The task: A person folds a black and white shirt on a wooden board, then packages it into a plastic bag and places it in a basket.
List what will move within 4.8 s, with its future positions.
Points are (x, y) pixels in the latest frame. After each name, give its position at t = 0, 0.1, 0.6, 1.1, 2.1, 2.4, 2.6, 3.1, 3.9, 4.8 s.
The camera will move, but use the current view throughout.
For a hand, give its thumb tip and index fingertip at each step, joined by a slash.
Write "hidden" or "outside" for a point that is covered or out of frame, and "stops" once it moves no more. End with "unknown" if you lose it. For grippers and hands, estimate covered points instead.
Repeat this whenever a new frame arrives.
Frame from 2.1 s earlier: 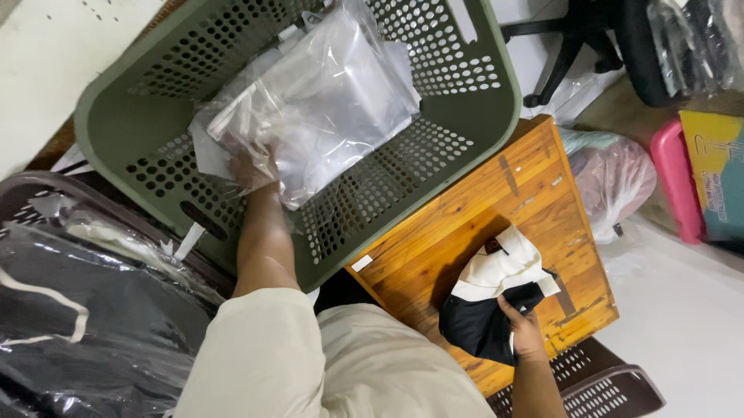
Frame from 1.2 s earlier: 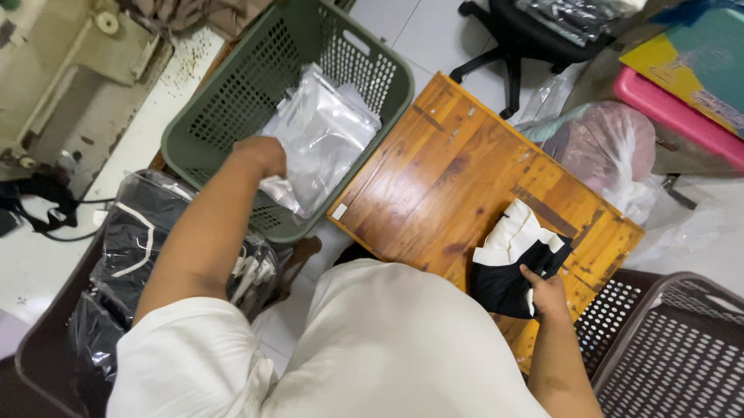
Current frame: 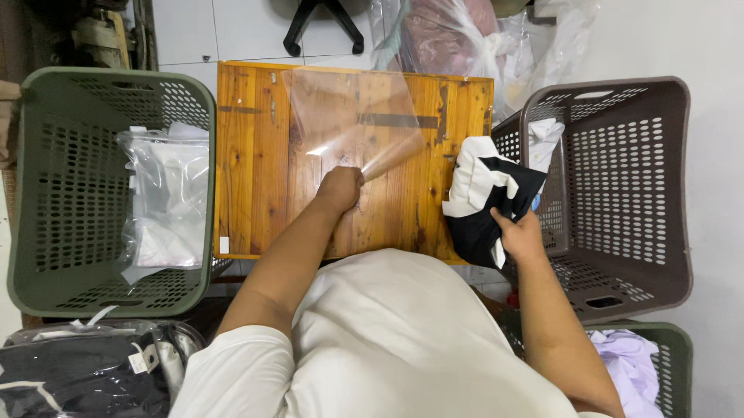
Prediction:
black and white shirt: (491, 200) (491, 197) (480, 193) (461, 186) (466, 198) (435, 193) (413, 192) (406, 184) (395, 179) (362, 145)
clear plastic bag: (353, 118) (353, 117) (366, 119) (344, 109) (346, 123) (342, 124) (341, 122) (338, 119) (333, 116) (349, 57)
left hand: (360, 181)/(360, 183) (359, 178)/(359, 177) (377, 169)/(377, 178) (361, 143)/(362, 139) (370, 176)/(371, 171) (376, 183)/(374, 168) (375, 176)/(372, 164) (379, 173)/(371, 152) (374, 166)/(408, 141) (405, 180)/(418, 172)
right hand: (493, 205)/(498, 199) (493, 204)/(498, 197) (485, 205)/(490, 198) (470, 200)/(474, 190) (478, 211)/(482, 200) (459, 212)/(457, 197) (440, 214)/(436, 188) (429, 208)/(425, 183) (400, 185)/(403, 168) (373, 167)/(379, 155)

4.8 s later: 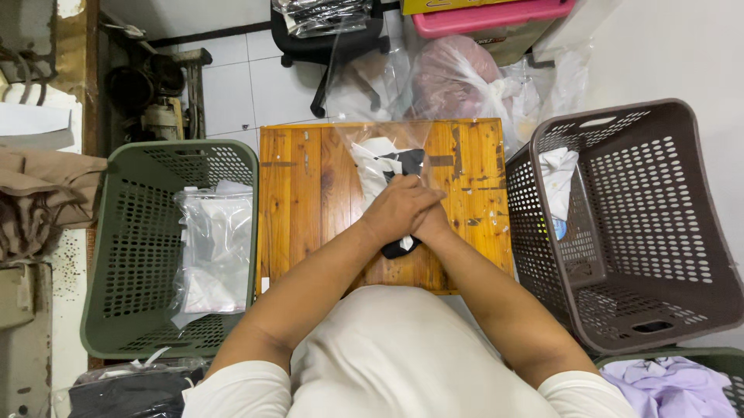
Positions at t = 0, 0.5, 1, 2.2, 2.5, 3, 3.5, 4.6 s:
black and white shirt: (389, 180) (394, 194) (402, 189) (400, 183) (386, 187) (363, 188) (359, 198) (346, 163)
clear plastic bag: (374, 110) (396, 111) (397, 104) (382, 109) (362, 121) (346, 126) (351, 150) (337, 134)
left hand: (430, 206)/(441, 198) (361, 149)/(363, 146) (368, 171)/(371, 166) (383, 189)/(387, 178) (366, 185)/(392, 189) (352, 180)/(381, 181) (329, 188)/(353, 187) (331, 169)/(352, 167)
right hand: (400, 198)/(404, 188) (406, 195)/(409, 177) (416, 193)/(425, 177) (402, 181)/(412, 169) (372, 182)/(393, 157) (381, 164)/(399, 128) (377, 200)/(369, 193) (365, 203)/(383, 169)

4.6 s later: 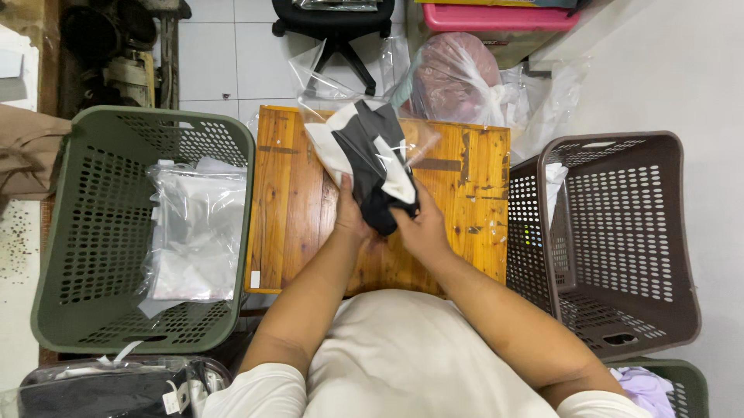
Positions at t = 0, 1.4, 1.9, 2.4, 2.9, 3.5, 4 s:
black and white shirt: (366, 163) (376, 145) (360, 137) (374, 151) (367, 159) (367, 180) (371, 181)
clear plastic bag: (360, 130) (374, 125) (359, 119) (372, 141) (366, 157) (365, 175) (369, 175)
left hand: (348, 167)/(368, 165) (374, 167)/(389, 162) (310, 147)/(360, 137) (337, 148)/(387, 155) (334, 156)/(373, 164) (347, 186)/(367, 188) (404, 243)/(393, 189)
right hand: (387, 209)/(408, 175) (409, 182)/(407, 177) (379, 200)/(393, 168) (388, 203)/(388, 171) (378, 204)/(382, 168) (391, 221)/(415, 193) (407, 210)/(414, 201)

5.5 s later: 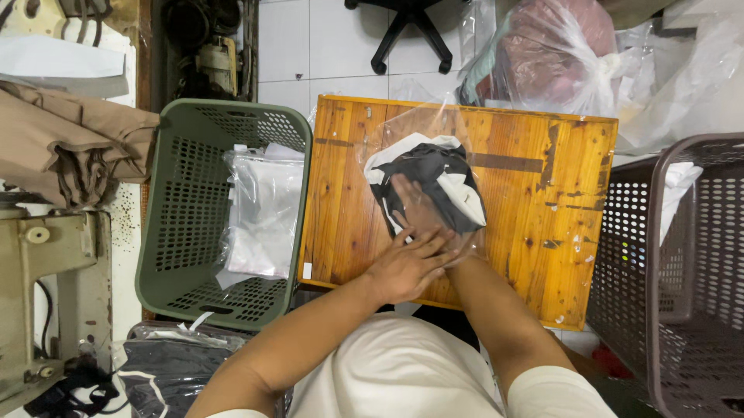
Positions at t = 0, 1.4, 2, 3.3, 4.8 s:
black and white shirt: (427, 186) (440, 186) (433, 194) (434, 194) (426, 171)
clear plastic bag: (424, 181) (439, 192) (431, 194) (434, 197) (424, 187)
left hand: (442, 272)/(459, 254) (458, 263)/(467, 234) (390, 185)/(382, 191) (403, 192)/(395, 185) (394, 175)/(388, 163)
right hand: (393, 210)/(389, 181) (437, 206)/(455, 177) (419, 233)/(410, 206) (407, 229)/(412, 198) (401, 219)/(403, 181)

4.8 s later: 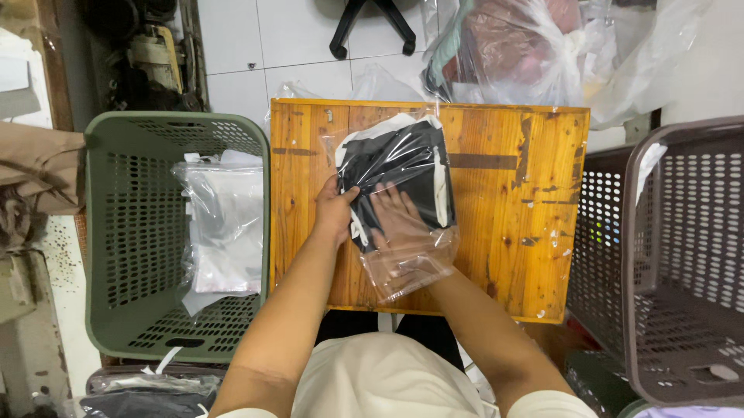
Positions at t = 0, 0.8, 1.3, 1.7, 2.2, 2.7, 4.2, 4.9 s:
black and white shirt: (395, 180) (407, 184) (410, 179) (409, 177) (416, 175) (412, 186) (423, 192) (422, 193)
clear plastic bag: (395, 197) (409, 201) (409, 184) (409, 181) (416, 183) (412, 190) (424, 204) (423, 210)
left hand: (361, 187)/(353, 174) (397, 191)/(360, 161) (468, 248)/(465, 243) (477, 246)/(476, 246) (394, 166)/(373, 160) (354, 152)/(361, 154) (378, 169)/(366, 172) (375, 206)/(378, 207)
right hand: (373, 234)/(371, 193) (406, 223)/(428, 188) (403, 204)/(425, 173) (408, 176)/(426, 146) (407, 175)/(429, 144) (383, 203)/(378, 165) (415, 237)/(438, 195) (398, 276)/(393, 245)

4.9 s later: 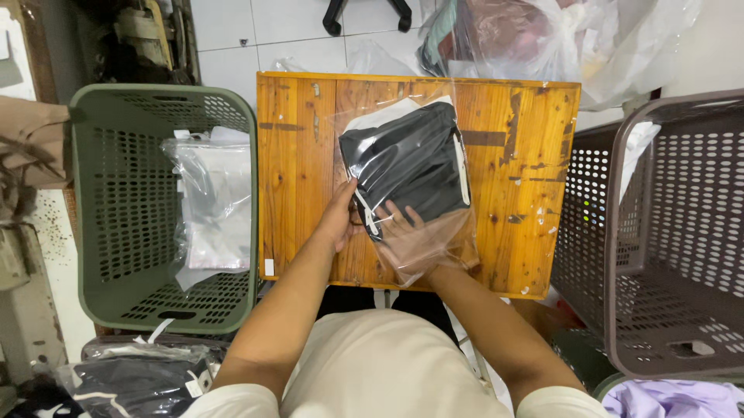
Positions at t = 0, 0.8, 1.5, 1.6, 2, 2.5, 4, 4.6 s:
black and white shirt: (405, 166) (402, 167) (403, 161) (398, 161) (352, 158) (433, 159) (418, 145) (399, 160)
clear plastic bag: (406, 183) (405, 181) (408, 180) (401, 179) (361, 191) (434, 178) (419, 168) (402, 178)
left hand: (356, 178)/(361, 181) (366, 188)/(367, 182) (368, 184)/(365, 176) (367, 182)/(364, 172) (363, 161)/(351, 151) (418, 184)/(400, 171) (378, 178)/(370, 166) (372, 200)/(349, 187)
right hand: (379, 249)/(376, 219) (405, 235)/(410, 202) (421, 219)/(455, 195) (422, 252)/(442, 235) (461, 246)/(465, 211) (478, 209)/(479, 210) (478, 190)/(488, 172) (475, 224)/(487, 182)

